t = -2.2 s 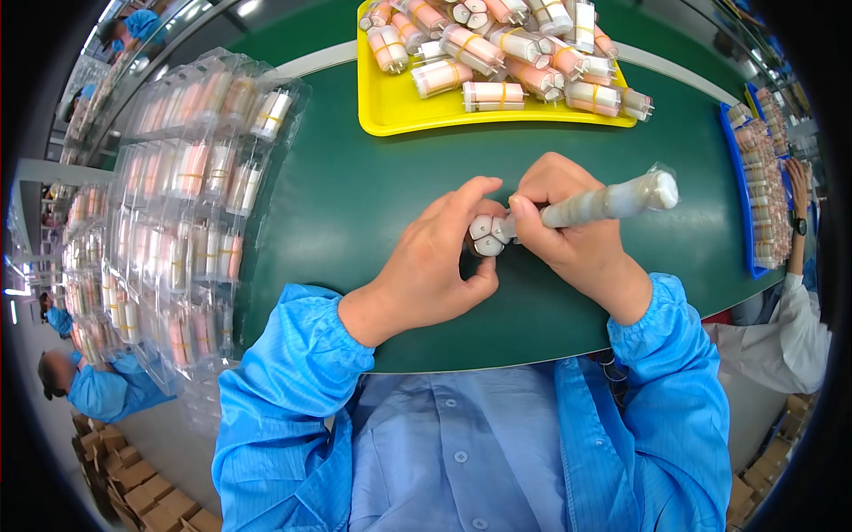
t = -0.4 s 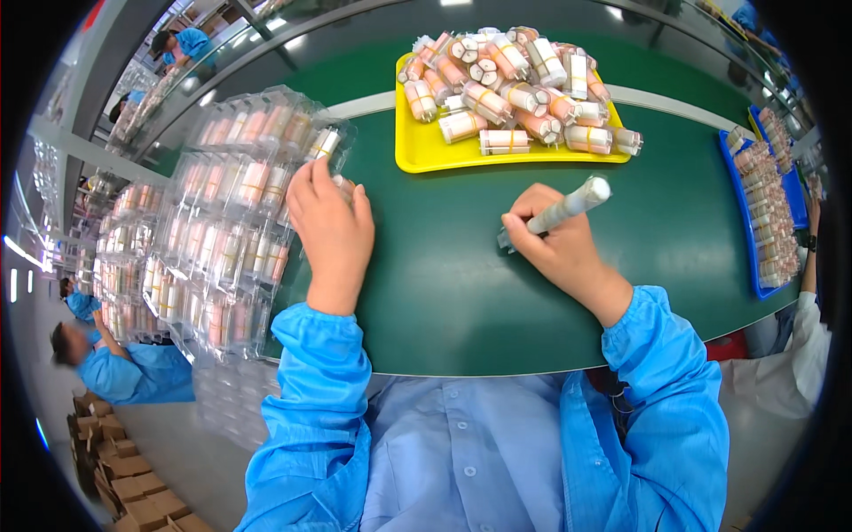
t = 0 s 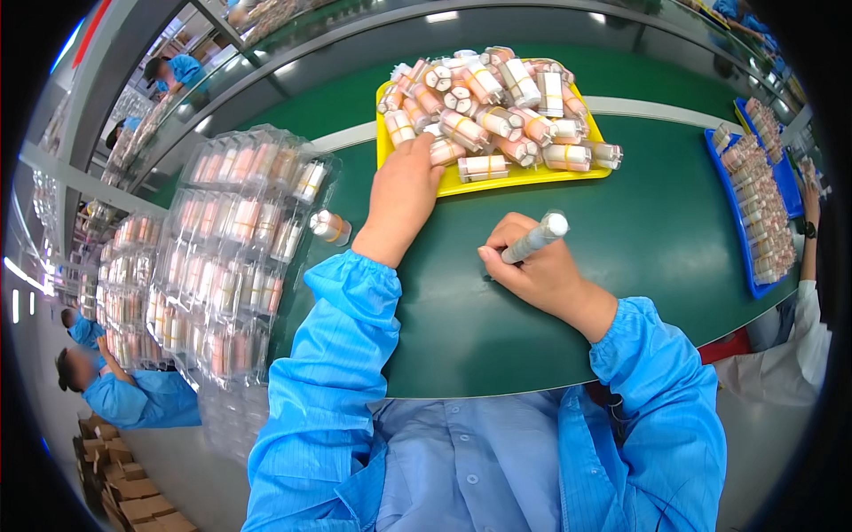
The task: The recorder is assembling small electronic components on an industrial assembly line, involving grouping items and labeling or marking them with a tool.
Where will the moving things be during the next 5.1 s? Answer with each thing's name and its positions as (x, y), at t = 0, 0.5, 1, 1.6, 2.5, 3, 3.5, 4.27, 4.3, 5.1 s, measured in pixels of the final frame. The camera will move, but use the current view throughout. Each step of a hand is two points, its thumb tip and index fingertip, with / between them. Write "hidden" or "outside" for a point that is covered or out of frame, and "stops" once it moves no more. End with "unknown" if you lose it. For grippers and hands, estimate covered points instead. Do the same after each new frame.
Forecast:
tape-wrapped hand tool: (527, 243) (549, 234) (563, 245) (551, 244) (564, 234) (551, 238) (561, 204) (554, 220) (556, 219) (546, 224)
rubber-banded bundle of pastel cylinders: (445, 150) (441, 224) (474, 279) (474, 275) (468, 277) (472, 281) (458, 270) (330, 239) (330, 240) hidden
left hand: (440, 169)/(428, 137) (443, 247)/(436, 209) (482, 297)/(476, 260) (482, 291)/(473, 248) (477, 296)/(471, 238) (479, 304)/(478, 235) (452, 270)/(453, 231) (350, 226)/(324, 203) (350, 226)/(325, 204) (185, 316)/(172, 304)
right hand: (481, 254)/(492, 252) (495, 241)/(506, 245) (497, 247)/(508, 250) (491, 253)/(502, 256) (496, 245)/(506, 251) (488, 255)/(498, 254) (506, 216)/(511, 227) (510, 228)/(521, 235) (513, 227)/(524, 234) (508, 233)/(520, 239)

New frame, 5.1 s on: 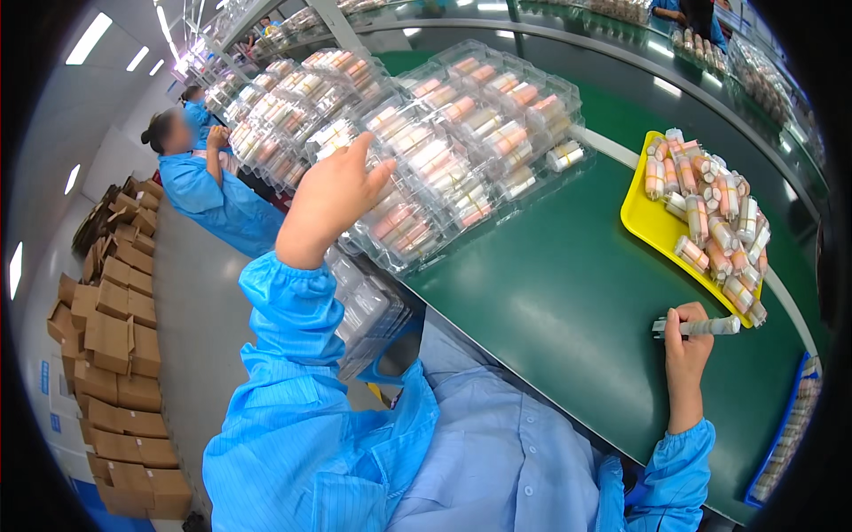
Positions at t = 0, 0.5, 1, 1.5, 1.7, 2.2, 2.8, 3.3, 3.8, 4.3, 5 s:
tape-wrapped hand tool: (698, 327) (693, 334) (680, 329) (675, 336) (679, 332) (712, 353) (699, 351) (708, 344) (711, 340) (702, 340) (711, 327)
rubber-banded bundle of pastel cylinders: (655, 178) (655, 178) (659, 172) (653, 168) (657, 204) (647, 330) (644, 333) (646, 331) (646, 325) (647, 325) (560, 201)
left hand: (377, 165)/(365, 146) (379, 172)/(359, 142) (661, 198)/(661, 178) (645, 194)/(657, 174) (648, 213)/(662, 189) (636, 347)/(658, 318) (636, 343)/(659, 317) (627, 348)/(664, 301) (631, 341)/(663, 295) (632, 346)/(667, 297) (564, 208)/(563, 170)
right hand: (672, 313)/(675, 324) (665, 318)/(669, 326) (653, 317)/(661, 322) (649, 319)/(656, 325) (654, 316)/(662, 322) (677, 318)/(681, 327) (666, 322)/(670, 327) (672, 318)/(675, 326) (674, 316)/(677, 323) (669, 314)/(674, 320) (684, 304)/(682, 314)

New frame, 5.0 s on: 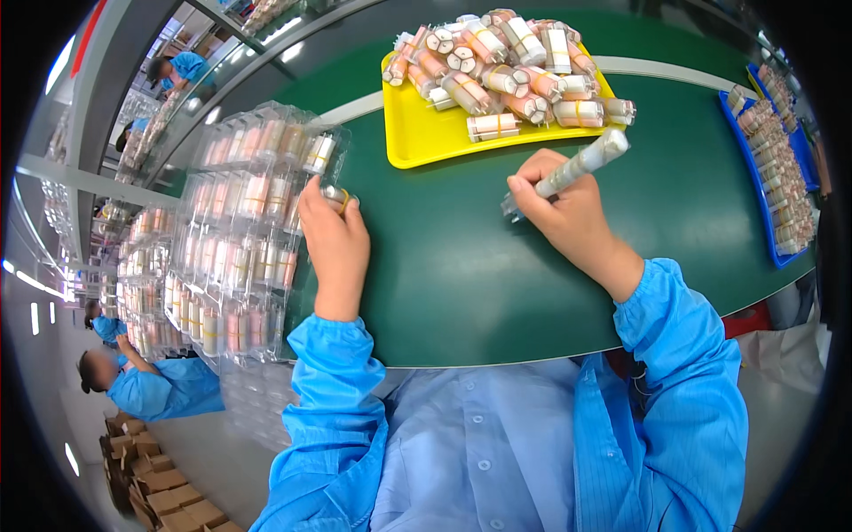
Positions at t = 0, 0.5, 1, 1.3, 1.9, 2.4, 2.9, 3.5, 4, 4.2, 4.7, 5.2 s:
tape-wrapped hand tool: (567, 174) (557, 190) (567, 170) (545, 208) (575, 212) (565, 210) (571, 206) (581, 195) (563, 206) (575, 186) (561, 182) (562, 186)
rubber-banded bundle of pink and white cylinders: (493, 126) (491, 127) (470, 163) (485, 236) (491, 246) (490, 242) (494, 245) (489, 239) (493, 242) (489, 236) (400, 235) (335, 213)
rubber-banded bundle of white, pink and gray cylinders: (467, 93) (467, 93) (443, 133) (474, 177) (492, 177) stops
left hand: (348, 200)/(318, 174) (476, 134)/(442, 92) (462, 192)/(431, 125) (484, 253)/(487, 204) (505, 261)/(492, 226) (500, 257)/(490, 219) (494, 269)/(488, 200) (496, 262)/(480, 196) (496, 266)/(486, 199) (494, 256)/(479, 204) (401, 239)/(386, 208) (351, 199)/(330, 182)
right hand: (512, 182)/(522, 191) (503, 202)/(514, 201) (513, 184)/(521, 188) (501, 215)/(506, 209) (504, 216)/(518, 219) (504, 216)/(516, 221) (507, 216)/(518, 216) (507, 208)/(516, 208) (502, 216)/(513, 213) (509, 199)/(519, 204) (511, 195)/(521, 200) (520, 195)/(529, 201)

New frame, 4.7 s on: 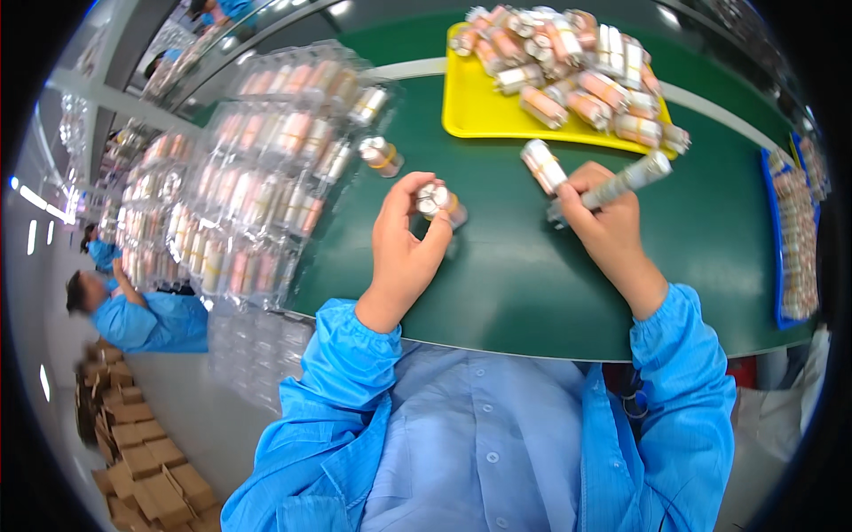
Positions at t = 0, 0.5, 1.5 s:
rubber-banded bundle of pink and white cylinders: (441, 203) (379, 166) hidden
left hand: (440, 208)/(430, 173) (392, 157)/(375, 135) (188, 161)/(186, 161)

